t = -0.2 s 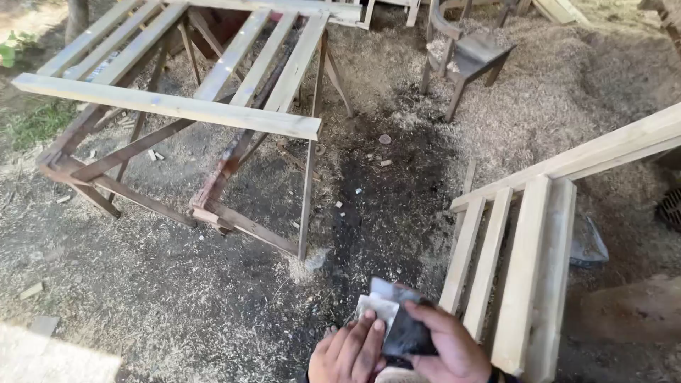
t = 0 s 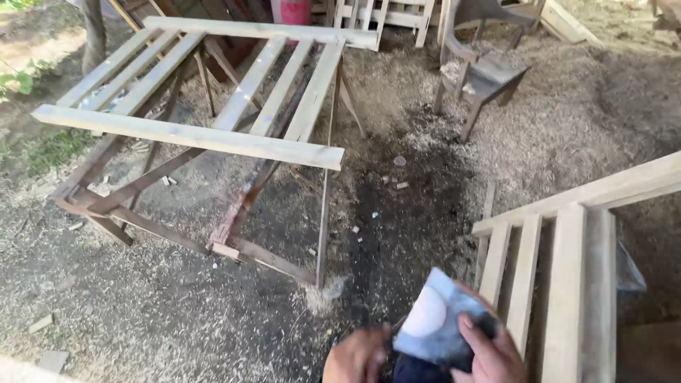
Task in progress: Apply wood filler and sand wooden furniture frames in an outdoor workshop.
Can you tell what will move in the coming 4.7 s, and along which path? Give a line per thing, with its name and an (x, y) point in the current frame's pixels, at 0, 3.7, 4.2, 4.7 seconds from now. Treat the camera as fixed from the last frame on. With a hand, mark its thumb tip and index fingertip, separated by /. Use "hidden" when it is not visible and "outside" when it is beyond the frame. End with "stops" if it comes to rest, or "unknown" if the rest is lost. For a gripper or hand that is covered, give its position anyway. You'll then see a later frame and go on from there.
large metal scraper with filler blob: (442, 322) hidden (374, 222) (372, 210)
right hand: (445, 339)/(453, 306) (355, 78)/(355, 85) (358, 74)/(360, 79) (359, 90)/(355, 95)

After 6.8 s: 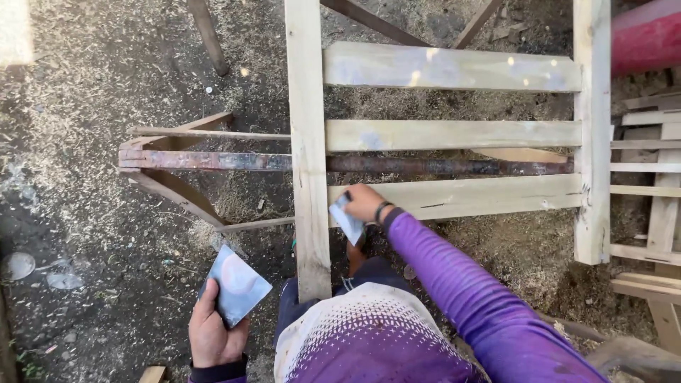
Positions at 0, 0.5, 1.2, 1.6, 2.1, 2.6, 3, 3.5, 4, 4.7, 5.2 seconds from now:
large metal scraper with filler blob: (235, 285) (236, 284) (236, 275) (236, 267) (237, 271) (295, 232) (283, 230) (220, 232) (222, 233) (218, 235) (212, 235)
small metal putty scraper: (347, 218) (348, 217) (351, 214) (355, 216) (362, 221) (372, 229) (343, 254) (342, 192) (347, 188) (355, 194) (345, 199)
left hand: (208, 281)/(224, 266) (209, 279)/(225, 263) (211, 271)/(228, 256) (210, 262)/(226, 250) (211, 263)/(227, 249) (269, 225)/(285, 221) (258, 216)/(276, 212) (181, 228)/(202, 226) (186, 225)/(204, 225) (182, 224)/(203, 223) (177, 225)/(197, 223)
right hand: (346, 206)/(337, 202) (341, 207)/(343, 202) (353, 205)/(343, 197) (362, 188)/(346, 181) (336, 201)/(336, 204) (385, 249)/(364, 239) (342, 275)/(320, 269) (334, 218)/(323, 196) (345, 210)/(332, 183) (348, 218)/(337, 197) (335, 228)/(325, 205)

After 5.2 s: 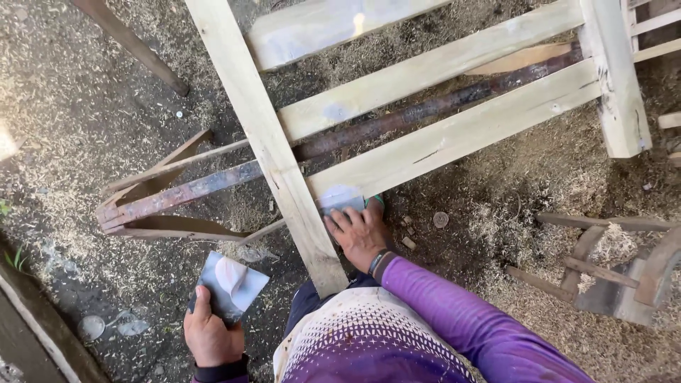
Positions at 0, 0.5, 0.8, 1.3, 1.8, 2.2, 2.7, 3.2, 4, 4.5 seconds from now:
large metal scraper with filler blob: (230, 285) (229, 288) (230, 291) (223, 319) (250, 329) (256, 318) (252, 320) (293, 285) (367, 205) (303, 197)
small metal putty scraper: (344, 205) (337, 195) (338, 207) (305, 174) (300, 178) (298, 167) (361, 182) (428, 198) (415, 186) (436, 155)
left hand: (196, 288)/(213, 279) (195, 291)/(215, 281) (195, 293)/(213, 282) (192, 327)/(205, 313) (221, 340)/(233, 323) (227, 329)/(239, 312) (225, 329)/(234, 311) (261, 296)/(276, 282) (347, 206)/(362, 198) (277, 199)/(293, 191)
right hand: (344, 235)/(327, 217) (345, 219)/(323, 206) (351, 228)/(328, 219) (322, 187)/(301, 195) (322, 186)/(303, 194) (308, 181)/(288, 176) (342, 215)/(321, 217) (446, 214)/(413, 203) (453, 198)/(418, 193) (444, 173)/(420, 164)

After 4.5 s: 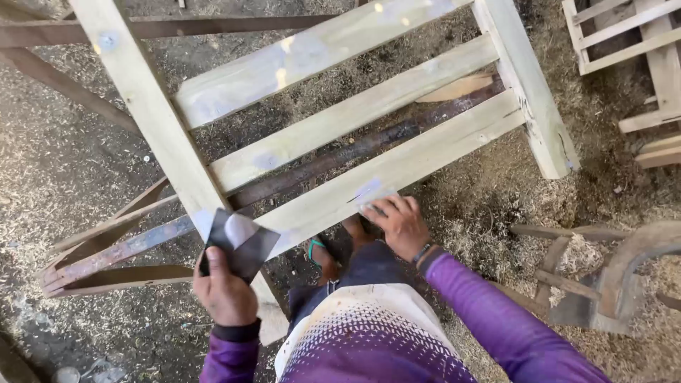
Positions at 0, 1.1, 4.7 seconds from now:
small metal putty scraper: (378, 201) (369, 177) (481, 130)
right hand: (385, 218)/(363, 209) (373, 195)/(352, 182) (492, 139)/(480, 127)

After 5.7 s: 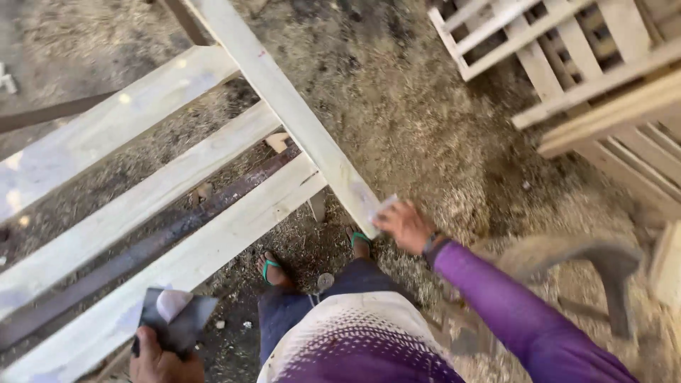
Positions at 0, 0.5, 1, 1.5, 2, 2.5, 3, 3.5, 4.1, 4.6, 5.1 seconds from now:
large metal scraper with filler blob: (174, 319) (239, 318) (270, 376) outside outside outside outside outside outside outside outside
small metal putty scraper: (384, 209) (407, 211) (400, 226) (319, 286) (331, 283) (328, 286) (288, 274) (305, 265) (322, 280) (334, 292) (291, 325)
left hand: (172, 344)/(152, 336) (229, 333)/(216, 321) outside/(257, 374) outside outside outside outside outside outside outside outside
right hand: (399, 227)/(374, 224) (417, 215)/(399, 203) (412, 223)/(387, 222) (312, 283)/(321, 282) (327, 275)/(333, 284) (332, 293)/(329, 277) (285, 274)/(297, 274) (301, 258)/(310, 268) (303, 270)/(302, 256) (322, 289)/(326, 282) (297, 319)/(285, 330)

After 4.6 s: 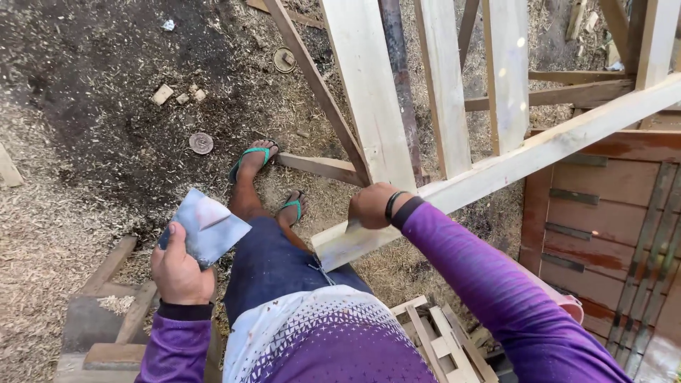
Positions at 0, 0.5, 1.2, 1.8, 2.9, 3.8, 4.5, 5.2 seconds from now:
large metal scraper with filler blob: (206, 227) (225, 218) (453, 257) (365, 222) (284, 307) (295, 342) (296, 347) (294, 348)
small metal putty scraper: (354, 222) (385, 193) (467, 265) (473, 217) (379, 173) (330, 185) (323, 173) (323, 181)
left hand: (170, 223)/(188, 211) (190, 219)/(207, 212) (444, 290)/(460, 259) (350, 191)/(380, 192) (269, 342)/(296, 324) (276, 368)/(282, 345) (276, 374)/(280, 350) (275, 372)/(276, 351)
right hand: (367, 213)/(361, 215) (395, 202)/(374, 185) (490, 265)/(477, 232) (460, 255)/(459, 238) (402, 167)/(375, 191) (353, 195)/(323, 204) (343, 176)/(320, 195) (345, 197)/(325, 205)

